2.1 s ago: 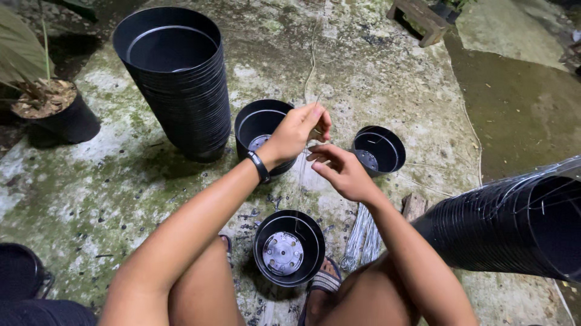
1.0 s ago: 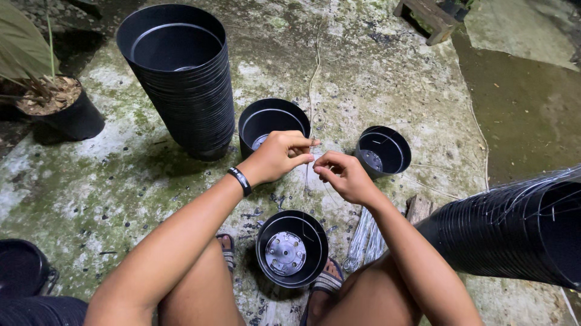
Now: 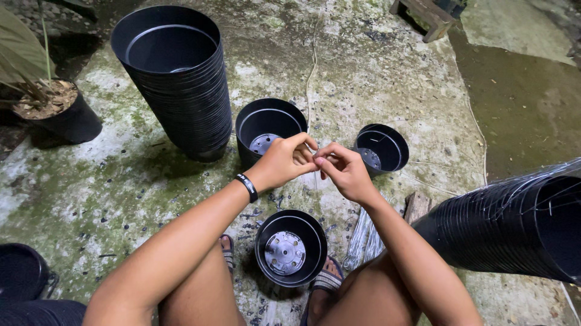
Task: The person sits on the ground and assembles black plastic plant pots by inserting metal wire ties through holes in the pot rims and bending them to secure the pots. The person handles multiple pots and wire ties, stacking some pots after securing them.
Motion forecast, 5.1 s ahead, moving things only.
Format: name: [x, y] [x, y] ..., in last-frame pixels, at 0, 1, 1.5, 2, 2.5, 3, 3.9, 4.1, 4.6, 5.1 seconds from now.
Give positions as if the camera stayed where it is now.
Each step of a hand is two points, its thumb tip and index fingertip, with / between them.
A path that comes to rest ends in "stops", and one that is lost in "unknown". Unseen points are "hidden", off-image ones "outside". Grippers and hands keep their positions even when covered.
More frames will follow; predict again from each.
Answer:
three-strand metal wire hanger: [315, 168] [318, 168] [311, 162] [277, 141] [281, 138] [273, 127] [281, 134] [306, 153] [315, 166] [314, 167]
left hand: [317, 166]/[313, 151] [312, 165]/[316, 153] [314, 151]/[310, 152] [256, 113]/[258, 117] [258, 111]/[261, 118] [251, 101]/[253, 103] [270, 111]/[271, 113] [303, 141]/[305, 136] [318, 156]/[310, 150] [318, 158]/[319, 156]
right hand: [318, 161]/[317, 160] [321, 161]/[321, 164] [315, 168]/[312, 167] [377, 149]/[378, 133] [375, 144]/[383, 133] [367, 153]/[364, 150] [351, 175]/[347, 173] [339, 161]/[336, 147] [322, 156]/[318, 154] [319, 164]/[324, 157]

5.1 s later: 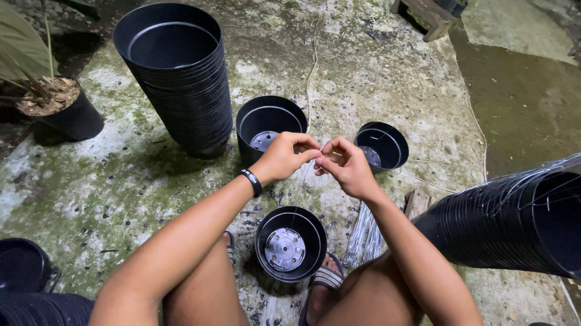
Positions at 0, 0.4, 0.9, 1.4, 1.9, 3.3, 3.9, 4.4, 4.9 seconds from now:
three-strand metal wire hanger: [315, 163] [319, 162] [272, 139] [274, 136] [276, 120] [297, 187] [297, 190] stops
left hand: [319, 154]/[320, 152] [318, 154]/[318, 151] [261, 121]/[261, 121] [258, 120]/[254, 103] [267, 170]/[271, 170] [253, 218]/[252, 217] stops
right hand: [320, 160]/[324, 153] [319, 164]/[323, 157] [341, 199]/[341, 199] [354, 180]/[352, 182] [375, 173]/[374, 174] [332, 237]/[331, 235] [325, 234]/[324, 233] [323, 239]/[323, 234] [317, 232]/[324, 231]

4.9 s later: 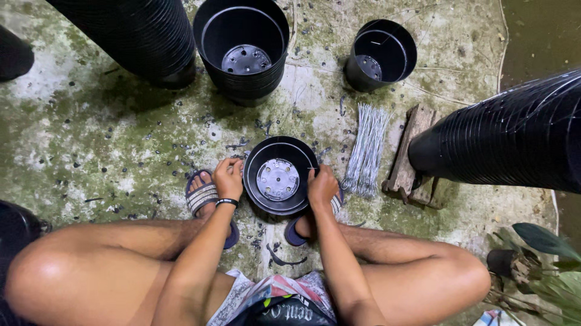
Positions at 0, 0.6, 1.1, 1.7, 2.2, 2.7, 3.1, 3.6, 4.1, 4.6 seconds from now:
black plastic plant pot: [281, 175] [284, 176] [289, 176] [289, 176] [305, 176] [311, 170] stops
three-strand metal wire hanger: [292, 122] [287, 128] [285, 128] [286, 129] [315, 127] [308, 133] [309, 134] [309, 134] [309, 134] [316, 132]
left hand: [239, 162]/[238, 162] [241, 164]/[241, 163] [245, 168]/[245, 166] [246, 169]/[246, 167] [267, 169]/[267, 169] [283, 168]/[282, 167] stops
right hand: [312, 169]/[320, 166] [318, 162]/[321, 164] [322, 159]/[326, 160] [322, 159]/[326, 160] [275, 186]/[284, 176] [292, 178]/[294, 170] stops

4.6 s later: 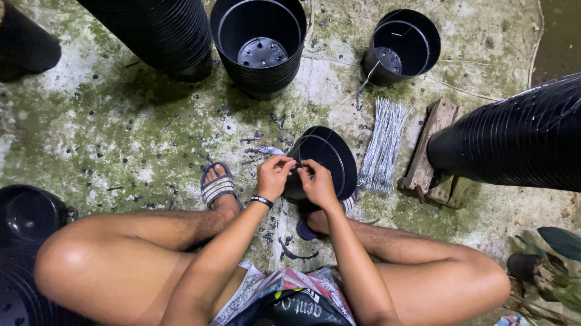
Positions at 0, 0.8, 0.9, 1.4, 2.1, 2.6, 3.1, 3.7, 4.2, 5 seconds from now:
black plastic plant pot: [320, 166] [317, 171] [315, 174] [302, 169] [300, 168] [300, 170] [303, 171] [299, 170] [299, 172] [298, 179]
three-strand metal wire hanger: [329, 125] [324, 145] [316, 143] [303, 134] [299, 134] [301, 140] [312, 153] [302, 143] [305, 146] [295, 160]
left hand: [293, 162]/[293, 162] [284, 162]/[282, 161] [279, 161]/[277, 159] [264, 163]/[261, 154] [264, 158]/[265, 147] [267, 159]/[264, 151] [268, 157]/[268, 152] [265, 154]/[263, 152] [265, 158]/[263, 156] [236, 154]/[238, 149]
right hand: [299, 170]/[301, 164] [290, 167]/[290, 166] [284, 165]/[285, 165] [270, 161]/[272, 159] [271, 162]/[273, 161] [272, 161]/[273, 161] [272, 157]/[276, 157] [279, 175]/[282, 174] [332, 169]/[345, 168] [319, 147]/[321, 145]

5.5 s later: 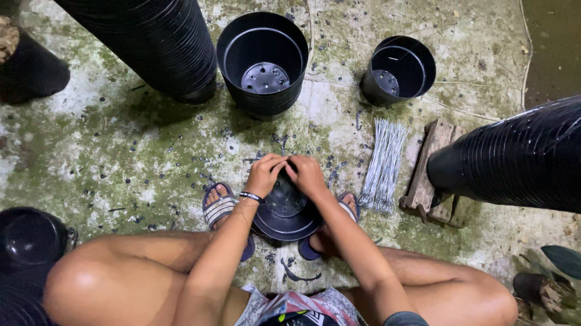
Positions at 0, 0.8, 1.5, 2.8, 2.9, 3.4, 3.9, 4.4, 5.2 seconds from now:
black plastic plant pot: [287, 201] [291, 200] [290, 200] [293, 202] [293, 202] [291, 199] [293, 203] [292, 204] [298, 190]
three-strand metal wire hanger: [268, 195] [281, 181] [285, 180] [303, 191] [309, 196] [316, 201] [324, 203] [320, 207] [328, 199]
left hand: [285, 163]/[286, 157] [280, 158]/[280, 157] [281, 160]/[281, 159] [284, 174]/[294, 159] [284, 174]/[296, 160] [279, 163]/[280, 162] [282, 164]/[282, 165] [284, 165]/[284, 166] [274, 172]/[269, 165]
right hand: [287, 165]/[290, 160] [286, 165]/[288, 161] [288, 162]/[289, 159] [291, 166]/[295, 158] [291, 162]/[294, 157] [289, 163]/[287, 159] [298, 173]/[289, 168] [291, 164]/[292, 161] [304, 155]/[302, 152]

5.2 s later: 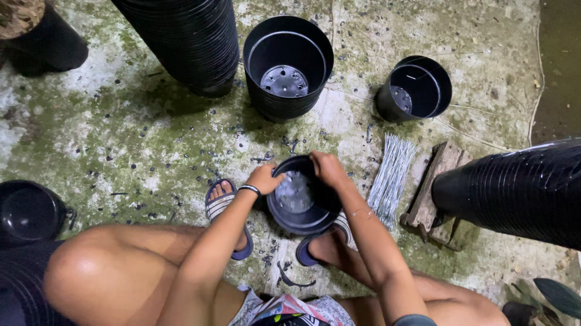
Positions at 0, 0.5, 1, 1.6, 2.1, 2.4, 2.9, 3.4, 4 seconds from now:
black plastic plant pot: [303, 195] [312, 162] [310, 164] [309, 165] [310, 165] [310, 165] [312, 163] [315, 176] [321, 180]
three-strand metal wire hanger: [331, 206] [320, 155] [319, 154] [326, 163] [310, 155] [320, 159] [320, 156] [329, 162] [335, 162]
left hand: [281, 174]/[277, 166] [284, 167]/[279, 166] [293, 191]/[292, 182] [310, 200]/[306, 196] [304, 194]/[304, 192] [305, 195]/[304, 193] [305, 201]/[303, 197] [320, 192]/[315, 190] [319, 200]/[317, 198]
right hand: [313, 161]/[312, 157] [341, 185]/[340, 176] [312, 206]/[313, 197] [310, 204]/[310, 198] [308, 208]/[308, 201] [310, 211]/[308, 203] [309, 203]/[312, 199] [328, 192]/[325, 189] [326, 198]/[321, 194]

